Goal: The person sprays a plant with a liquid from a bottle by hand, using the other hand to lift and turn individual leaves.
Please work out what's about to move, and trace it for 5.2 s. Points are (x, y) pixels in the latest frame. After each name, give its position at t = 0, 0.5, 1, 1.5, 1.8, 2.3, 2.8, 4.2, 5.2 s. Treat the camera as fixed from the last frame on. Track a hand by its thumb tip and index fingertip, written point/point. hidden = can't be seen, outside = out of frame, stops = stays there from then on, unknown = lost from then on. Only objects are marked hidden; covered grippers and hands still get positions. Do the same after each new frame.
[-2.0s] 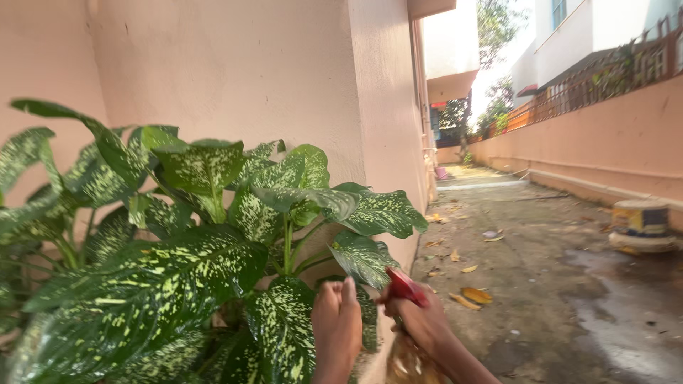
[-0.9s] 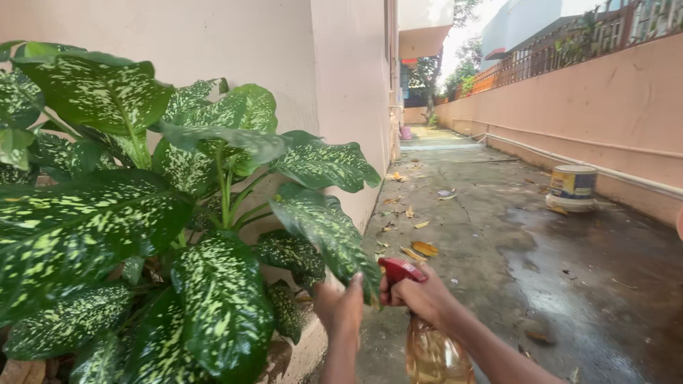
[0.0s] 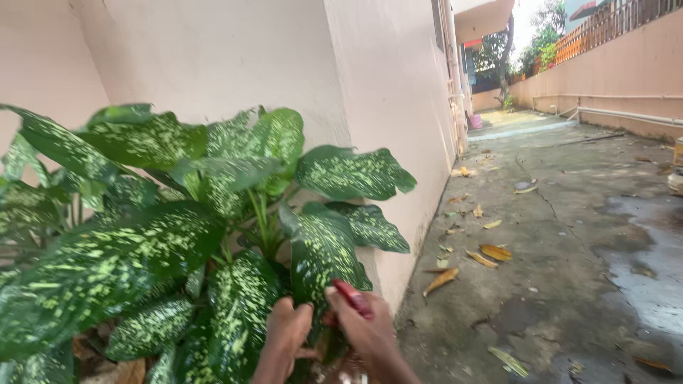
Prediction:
amber spray bottle with red trigger: (350, 341) (424, 336) (411, 340) (419, 345) (425, 349) (437, 348) (448, 353) (475, 370) (453, 374)
long speckled leaf with brown tip: (323, 267) (320, 282) stops
left hand: (309, 306)/(307, 309) (298, 315)/(292, 314) (302, 318)/(293, 319) (303, 319)/(297, 322) (304, 323)/(303, 327) (302, 323)/(303, 326) (309, 321)/(310, 326) stops
right hand: (330, 291)/(329, 315) (395, 270)/(388, 295) (389, 265)/(379, 299) (397, 264)/(378, 297) (395, 267)/(385, 300) (403, 270)/(402, 305) (406, 276)/(404, 310) (413, 279)/(420, 325) (399, 289)/(396, 327)

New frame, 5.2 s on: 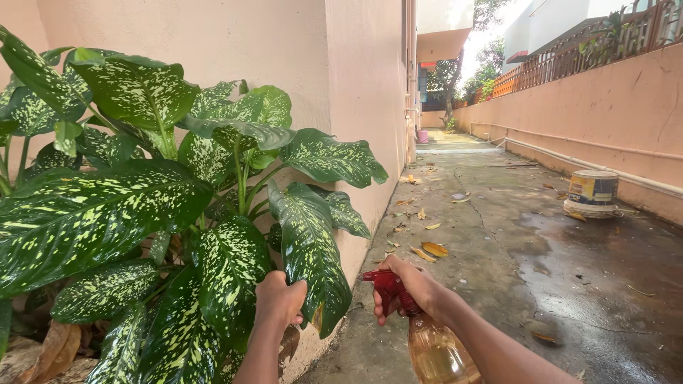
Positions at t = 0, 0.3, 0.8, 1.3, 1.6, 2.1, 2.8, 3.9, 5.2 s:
amber spray bottle with red trigger: (429, 336) (435, 332) (423, 329) (415, 331) (419, 330) (407, 325) (385, 319) (351, 318) (407, 324)
long speckled leaf with brown tip: (312, 256) (315, 254) (315, 256) (316, 255) (315, 255) (314, 254) (314, 252) (308, 229) (319, 251)
right hand: (386, 262)/(381, 296) (392, 258)/(385, 278) (384, 259)/(386, 285) (367, 284)/(367, 288) (379, 281)/(379, 284) (373, 276)/(370, 276) (348, 268)/(349, 276) (317, 262)/(323, 275) (363, 277)/(363, 283)

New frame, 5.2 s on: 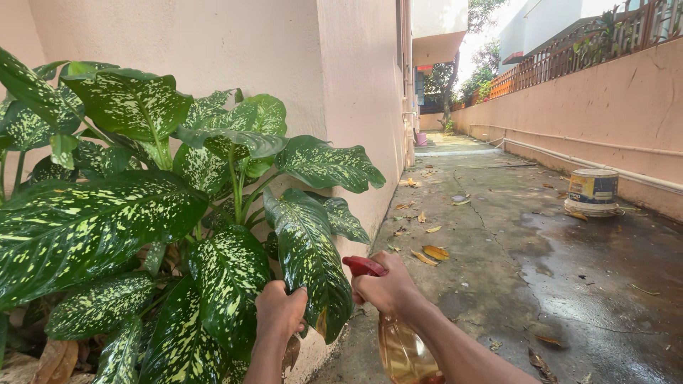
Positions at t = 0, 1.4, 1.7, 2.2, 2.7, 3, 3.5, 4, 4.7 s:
amber spray bottle with red trigger: (401, 333) (439, 340) (422, 337) (436, 323) (425, 330) (408, 329) (389, 311) (367, 280) (358, 286)
long speckled leaf with brown tip: (312, 259) (317, 256) (316, 258) (319, 257) (327, 243) (325, 234) (322, 254) (310, 261) (305, 261)
left hand: (302, 289)/(300, 297) (314, 290)/(314, 296) (314, 298)/(313, 298) (322, 296)/(316, 300) (331, 276)/(316, 270) (331, 249)/(325, 257) (314, 271)/(313, 279) (306, 295)/(297, 294) (302, 294)/(295, 297)
right hand: (356, 285)/(357, 292) (399, 303)/(402, 306) (387, 302)/(388, 303) (406, 295)/(411, 301) (390, 286)/(383, 284) (377, 290)/(375, 289) (356, 264)/(356, 272) (346, 253)/(350, 270) (335, 251)/(335, 256)

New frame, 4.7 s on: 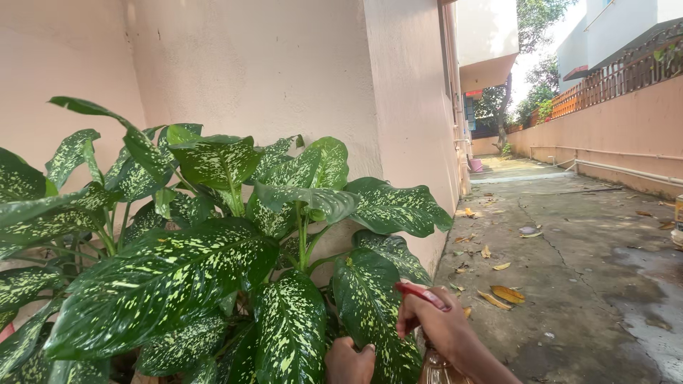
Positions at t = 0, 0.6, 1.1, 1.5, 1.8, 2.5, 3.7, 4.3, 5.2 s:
amber spray bottle with red trigger: (435, 347) (451, 365) (462, 373) (466, 376) (470, 382) (475, 378) (497, 375) (487, 376) (466, 375)
long speckled leaf with brown tip: (371, 309) (378, 322) (383, 321) (389, 315) (389, 311) (392, 327) (388, 331) stops
left hand: (370, 347)/(362, 348) (367, 345)/(363, 354) (369, 320)/(351, 316) (357, 308)/(350, 308) (358, 311)/(356, 308) (353, 318)/(357, 320) (350, 320)/(352, 325) stops
right hand: (407, 306)/(407, 311) (418, 299)/(420, 312) (423, 306)/(422, 314) (427, 311)/(424, 318) (423, 314)/(422, 323) (440, 308)/(437, 318) (460, 298)/(458, 306) (458, 298)/(458, 309) (432, 302)/(429, 307)

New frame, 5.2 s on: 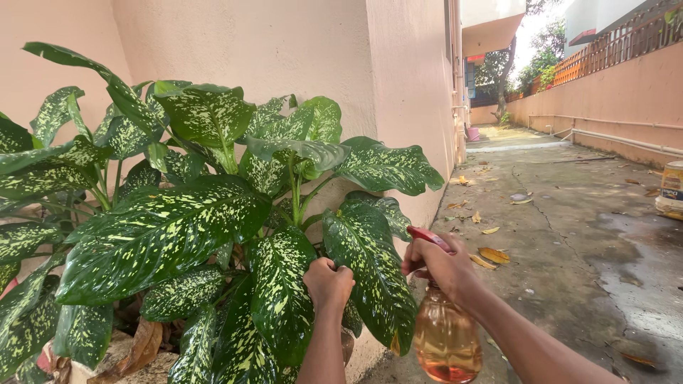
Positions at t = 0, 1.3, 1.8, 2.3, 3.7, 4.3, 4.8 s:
amber spray bottle with red trigger: (444, 314) (518, 333) (492, 335) (421, 329) outside outside outside
long speckled leaf with brown tip: (370, 275) (367, 271) (371, 263) (382, 252) stops
left hand: (342, 270)/(343, 275) (341, 268)/(339, 273) (344, 266)/(343, 271) (343, 265)/(337, 268) (172, 323)/(167, 324) (179, 322)/(186, 329) (173, 338)/(186, 341)
right hand: (417, 250)/(414, 255) (477, 288)/(474, 294) (449, 286)/(451, 294) (379, 273)/(381, 289) (264, 286)/(280, 287) (274, 304)/(281, 298) (268, 298)/(276, 309)

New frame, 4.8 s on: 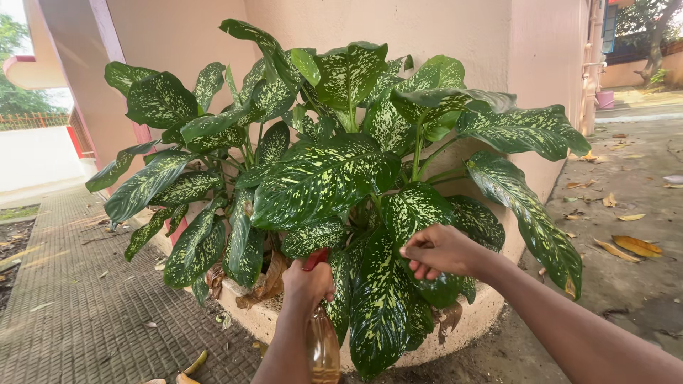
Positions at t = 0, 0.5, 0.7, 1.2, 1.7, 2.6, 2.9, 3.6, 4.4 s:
amber spray bottle with red trigger: (321, 325) (322, 327) (321, 328) (321, 331) (327, 333) (346, 313) (364, 279) (421, 262) (409, 257)
glossy oval speckled leaf: (424, 237) (426, 240) (429, 238) (423, 240) (420, 242) (426, 244) (456, 260) stops
left hand: (321, 273)/(328, 278) (326, 271)/(327, 279) (328, 268)/(319, 272) (328, 281)/(333, 289) (334, 282)/(336, 292) (349, 256)/(343, 258) (366, 220)/(366, 223) (427, 202)/(407, 198) (423, 217)/(394, 209)
right hand: (405, 251)/(409, 262) (398, 241)/(397, 246) (400, 241)/(400, 247) (405, 242)/(406, 247) (409, 242)/(409, 248) (405, 244)/(408, 248) (388, 250)/(384, 214) (392, 223)/(404, 187) (382, 239)/(380, 225)

